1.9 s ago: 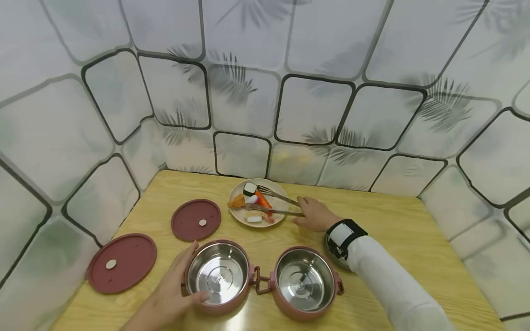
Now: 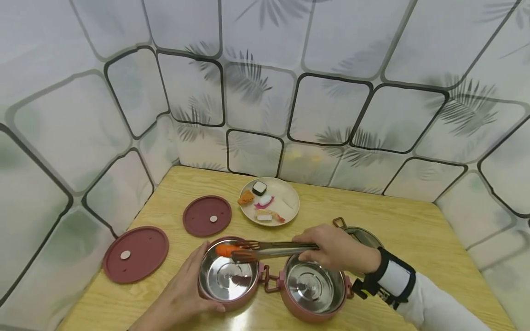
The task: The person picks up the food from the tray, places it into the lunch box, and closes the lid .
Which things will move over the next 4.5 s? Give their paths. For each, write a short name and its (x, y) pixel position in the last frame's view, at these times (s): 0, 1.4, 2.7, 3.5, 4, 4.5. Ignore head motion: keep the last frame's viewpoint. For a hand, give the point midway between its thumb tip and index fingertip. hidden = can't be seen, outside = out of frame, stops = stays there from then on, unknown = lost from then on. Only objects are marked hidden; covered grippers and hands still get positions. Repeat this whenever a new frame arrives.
metal tongs: (275, 249) (269, 198) (256, 254) (273, 232) (306, 208) (305, 203)
orange-red sausage: (230, 250) (228, 283) stops
fried chicken piece: (246, 198) (246, 198) (224, 257) (228, 267) stops
right hand: (294, 248) (281, 203) (277, 257) (293, 235) (319, 215) (318, 214)

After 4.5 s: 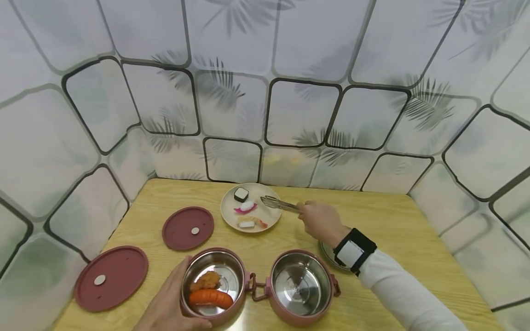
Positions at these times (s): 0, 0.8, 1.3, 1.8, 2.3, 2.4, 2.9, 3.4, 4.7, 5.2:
metal tongs: (286, 206) (237, 260) (242, 261) (244, 260) (253, 249) (260, 244) (296, 210) (283, 205) (268, 205) (277, 199)
pale white food slice: (270, 203) (205, 264) (210, 268) (218, 267) (221, 262) stops
purple and white sushi: (246, 207) (246, 207) (246, 207) (246, 207) (246, 207) (246, 207) (246, 207) (246, 207) (245, 204) (248, 193)
left hand: (201, 286) (202, 287) (202, 286) (202, 288) (202, 288) (202, 287) (206, 280) (264, 279) (288, 283) (287, 282)
right hand: (299, 215) (264, 256) (269, 254) (265, 259) (271, 248) (278, 244) (312, 218) (294, 212) (282, 210) (292, 205)

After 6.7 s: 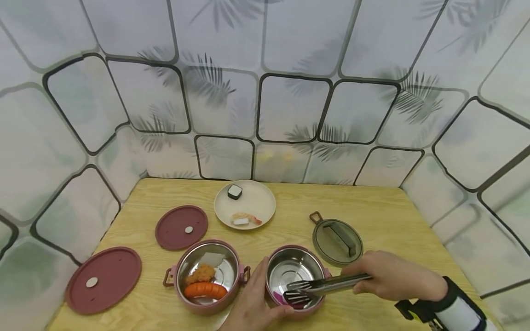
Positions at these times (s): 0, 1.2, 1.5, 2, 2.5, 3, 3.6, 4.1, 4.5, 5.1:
metal tongs: (328, 284) (279, 212) (266, 214) (265, 214) (273, 201) (297, 199) (327, 242) (330, 268) (320, 273) (316, 274)
shrimp sushi: (244, 219) (244, 219) (244, 219) (244, 215) (252, 198) (272, 196) (295, 248) (295, 272) (290, 279) (288, 285)
right hand: (349, 290) (294, 218) (280, 218) (279, 220) (287, 206) (315, 205) (351, 242) (348, 267) (337, 274) (335, 276)

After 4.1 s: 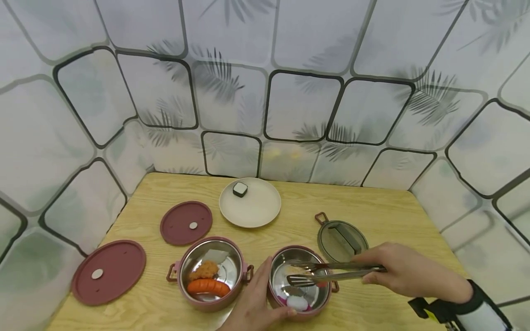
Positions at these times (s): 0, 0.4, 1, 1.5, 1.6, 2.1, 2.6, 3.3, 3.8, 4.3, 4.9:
metal tongs: (336, 271) (325, 275) (321, 276) (304, 228) (295, 217) (272, 196) (267, 194) (261, 193) (268, 191) (281, 179) (302, 206)
shrimp sushi: (300, 274) (295, 280) (291, 287) stops
seaweed sushi roll: (239, 189) (239, 189) (239, 189) (239, 189) (239, 189) (239, 189) (239, 189) (239, 189) (244, 186) (252, 170) (261, 197)
right hand: (355, 271) (342, 278) (341, 280) (325, 234) (315, 226) (287, 208) (280, 206) (273, 201) (281, 197) (298, 187) (325, 214)

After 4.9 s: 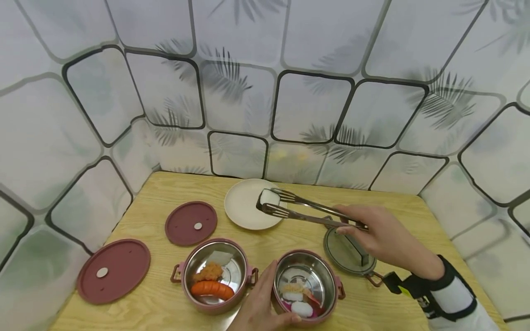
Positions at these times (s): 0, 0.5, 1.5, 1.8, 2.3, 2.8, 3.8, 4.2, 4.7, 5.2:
metal tongs: (310, 211) (337, 256) (334, 276) (336, 279) (344, 269) (322, 223) (276, 213) stops
seaweed sushi roll: (268, 200) (294, 249) (301, 272) stops
right hand: (334, 219) (366, 262) (354, 284) (356, 287) (363, 275) (337, 229) (292, 221) (308, 220) (334, 278) (326, 290)

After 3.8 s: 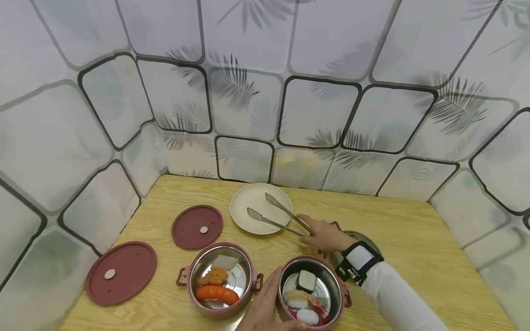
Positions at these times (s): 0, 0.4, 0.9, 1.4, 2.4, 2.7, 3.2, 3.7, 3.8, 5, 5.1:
maroon round lid: (121, 273) (121, 273) (121, 273) (121, 273) (121, 273) (123, 271) (124, 270) (123, 249) (130, 246) (221, 277) (221, 276)
left hand: (292, 290) (292, 290) (293, 291) (294, 294) (154, 250) (140, 263) (139, 258) (132, 246) (140, 244) (231, 281) (230, 280)
right hand: (298, 226) (314, 225) (340, 285) (332, 297) stops

